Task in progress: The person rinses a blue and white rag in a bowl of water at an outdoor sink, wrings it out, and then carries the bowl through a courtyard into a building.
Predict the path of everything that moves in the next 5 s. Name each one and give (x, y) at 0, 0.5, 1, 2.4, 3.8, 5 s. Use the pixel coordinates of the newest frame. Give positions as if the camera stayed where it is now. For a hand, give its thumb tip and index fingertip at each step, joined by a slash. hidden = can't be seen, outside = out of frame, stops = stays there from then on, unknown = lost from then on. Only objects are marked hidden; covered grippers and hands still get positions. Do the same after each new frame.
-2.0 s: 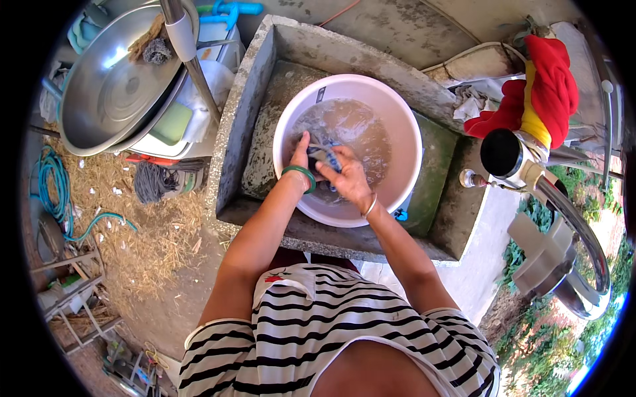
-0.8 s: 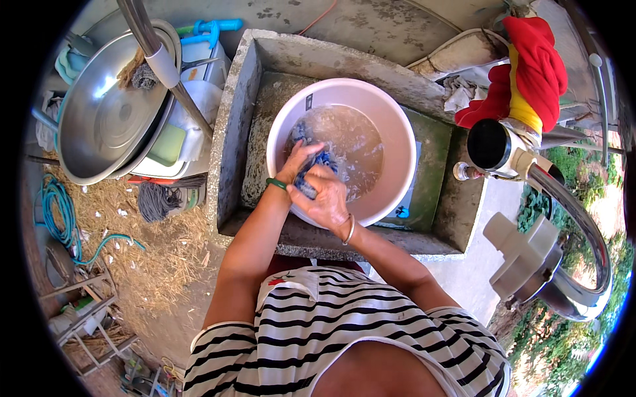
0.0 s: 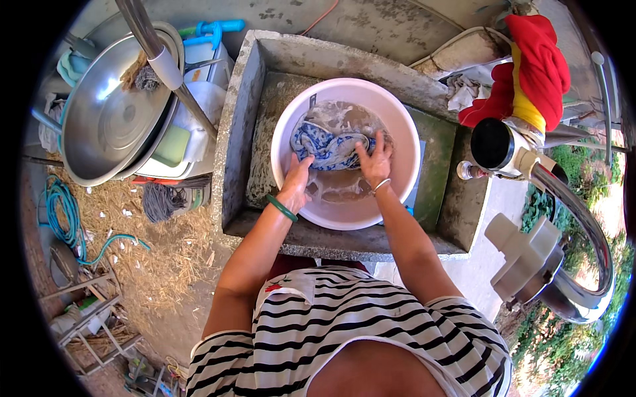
blue and white rag: (331, 147) (311, 170) (343, 170) (442, 219) (447, 228) (308, 144)
pink plastic bowl: (345, 154) (345, 154) (345, 154) (380, 161) (354, 145) (304, 135)
left hand: (316, 151)/(301, 154) (320, 161)/(325, 154) (333, 146)/(345, 151) (339, 145)/(341, 130) (296, 152)/(286, 159) (241, 154)/(243, 159)
right hand: (362, 146)/(377, 147) (296, 196)/(301, 194) (354, 140)/(347, 149) (472, 242)/(469, 231) (473, 247)/(470, 237) (544, 234)/(564, 215)

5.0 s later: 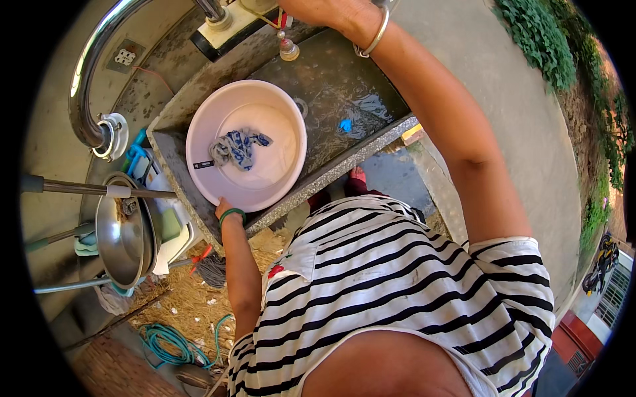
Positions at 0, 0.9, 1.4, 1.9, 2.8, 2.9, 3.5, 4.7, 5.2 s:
small blue plastic piece: (346, 125) (346, 125) (346, 125) (352, 134) (386, 76) (395, 78) (447, 107) (475, 122) (463, 108)
left hand: (218, 194)/(226, 196) (219, 198)/(226, 201) (219, 197)/(222, 203) (253, 213)/(252, 209) (249, 211)/(251, 207) (249, 210)/(250, 206) (246, 210)/(248, 207) (421, 123)/(425, 119) (411, 115)/(394, 98)
right hand: (294, 6)/outside outside (336, 69)/(342, 71) (342, 127)/(349, 127) (394, 70)/(357, 75) (402, 72)/(363, 74) (429, 115)/(419, 95) (458, 131)/(426, 102) (439, 120)/(422, 89)

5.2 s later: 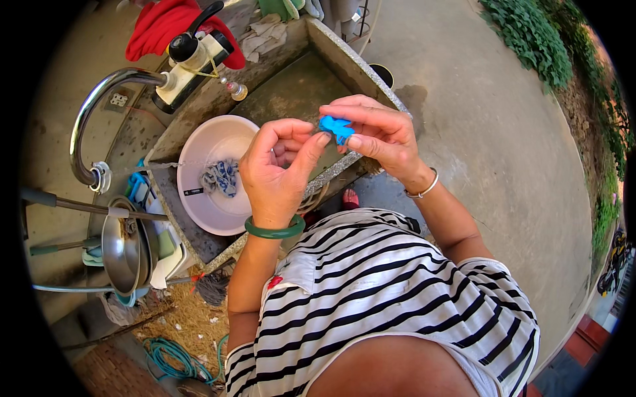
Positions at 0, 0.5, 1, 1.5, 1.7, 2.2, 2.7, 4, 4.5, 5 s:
blue and white rag: (221, 177) (221, 177) (221, 177) (221, 177) (221, 177) (221, 177) (221, 177) (194, 185) (200, 179) (234, 169)
small blue plastic piece: (336, 128) (320, 125) (324, 124) (340, 108) (343, 103) (361, 115) hidden (352, 131) stops
left hand: (324, 141)/(307, 127) (308, 129)/(298, 122) (294, 132)/(310, 126) (297, 144)/(311, 136) (279, 157)/(289, 147) (243, 205)/(248, 198) (218, 209)/(219, 204) (184, 182)/(187, 170) (168, 190)/(174, 182) (219, 197)/(223, 201)
right hand: (350, 142)/(331, 113) (334, 140)/(319, 112) (338, 131)/(315, 111) (350, 123)/(338, 96) (349, 117)/(348, 90) (370, 107)/(367, 93) (344, 132)/(340, 131) (221, 152)/(230, 150) (228, 131)/(228, 130) (255, 149)/(259, 137)

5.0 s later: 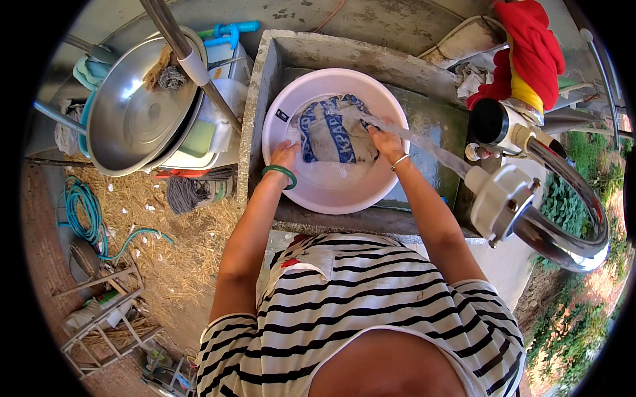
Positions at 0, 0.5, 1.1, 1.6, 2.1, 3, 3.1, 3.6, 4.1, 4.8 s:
blue and white rag: (335, 131) (298, 145) (322, 135) (319, 153) (314, 137) (331, 135) (332, 134) (316, 136) (338, 142) (328, 134)
left hand: (299, 141)/(291, 141) (292, 111)/(313, 121) (302, 134)/(289, 142) (311, 131)/(324, 130) (303, 135)/(305, 147) (324, 118)/(326, 119) (319, 119)/(320, 118) (302, 143)/(292, 146) (314, 134)/(322, 135) (294, 139)/(291, 132)
right hand: (365, 133)/(373, 124) (289, 167)/(294, 161) (350, 122)/(359, 119) (317, 130)/(317, 132) (339, 131)/(345, 128) (344, 122)/(347, 124) (347, 123)/(351, 124) (342, 151)/(345, 143) (365, 131)/(353, 129) (383, 119)/(382, 119)

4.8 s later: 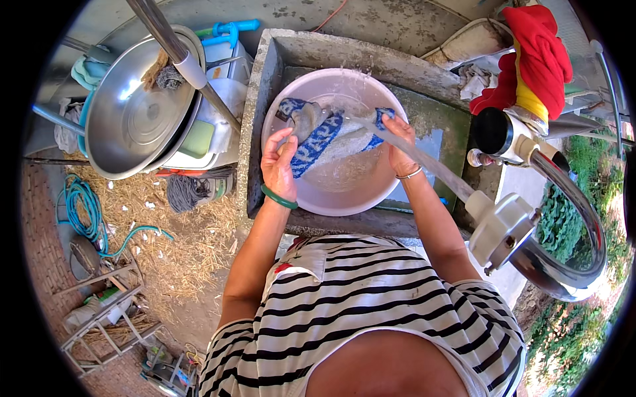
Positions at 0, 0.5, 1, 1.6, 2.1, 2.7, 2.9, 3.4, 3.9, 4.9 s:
blue and white rag: (328, 136) (324, 145) (324, 152) (324, 153) (325, 133) (299, 147) (336, 152) (303, 140) (316, 154) (320, 158)
left hand: (293, 142)/(290, 135) (306, 156)/(292, 160) (303, 150)/(302, 164) (304, 146)/(319, 143) (306, 137)/(304, 135) (296, 133)/(310, 131) (323, 135)/(336, 135) (296, 130)/(311, 136) (307, 140)/(318, 136) (298, 146)/(317, 144)
right hand: (383, 121)/(382, 121) (343, 144)/(350, 129) (345, 145)/(349, 143) (298, 153)/(304, 158) (356, 120)/(363, 125) (279, 173)/(288, 170) (333, 126)/(340, 129) (308, 148)/(312, 144) (310, 133)/(314, 137) (328, 127)/(334, 124)

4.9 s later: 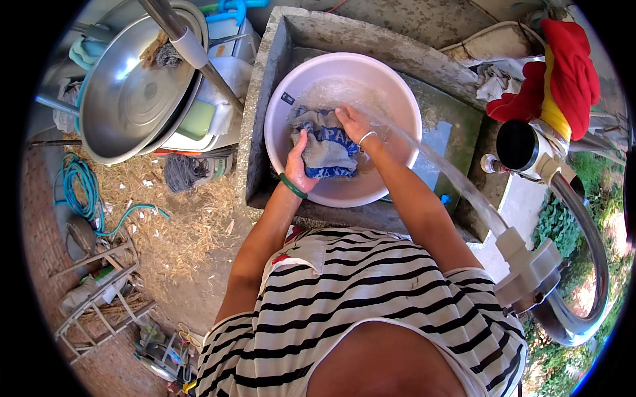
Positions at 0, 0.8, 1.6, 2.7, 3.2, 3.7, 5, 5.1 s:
blue and white rag: (325, 144) (345, 126) (337, 129) (333, 130) (312, 133) (343, 137) (329, 127) (331, 132)
left hand: (304, 131)/(323, 130) (304, 148)/(302, 142) (305, 150)/(285, 141) (306, 127)/(309, 130) (307, 127)/(314, 117) (328, 117)/(338, 118) (319, 142)/(307, 134) (316, 140)/(295, 136)
right hand: (336, 113)/(343, 110) (424, 113)/(418, 99) (381, 123)/(392, 107) (369, 113)/(372, 122) (285, 164)/(289, 161) (359, 113)/(359, 117) (374, 110)/(377, 103) (361, 117)/(372, 107)

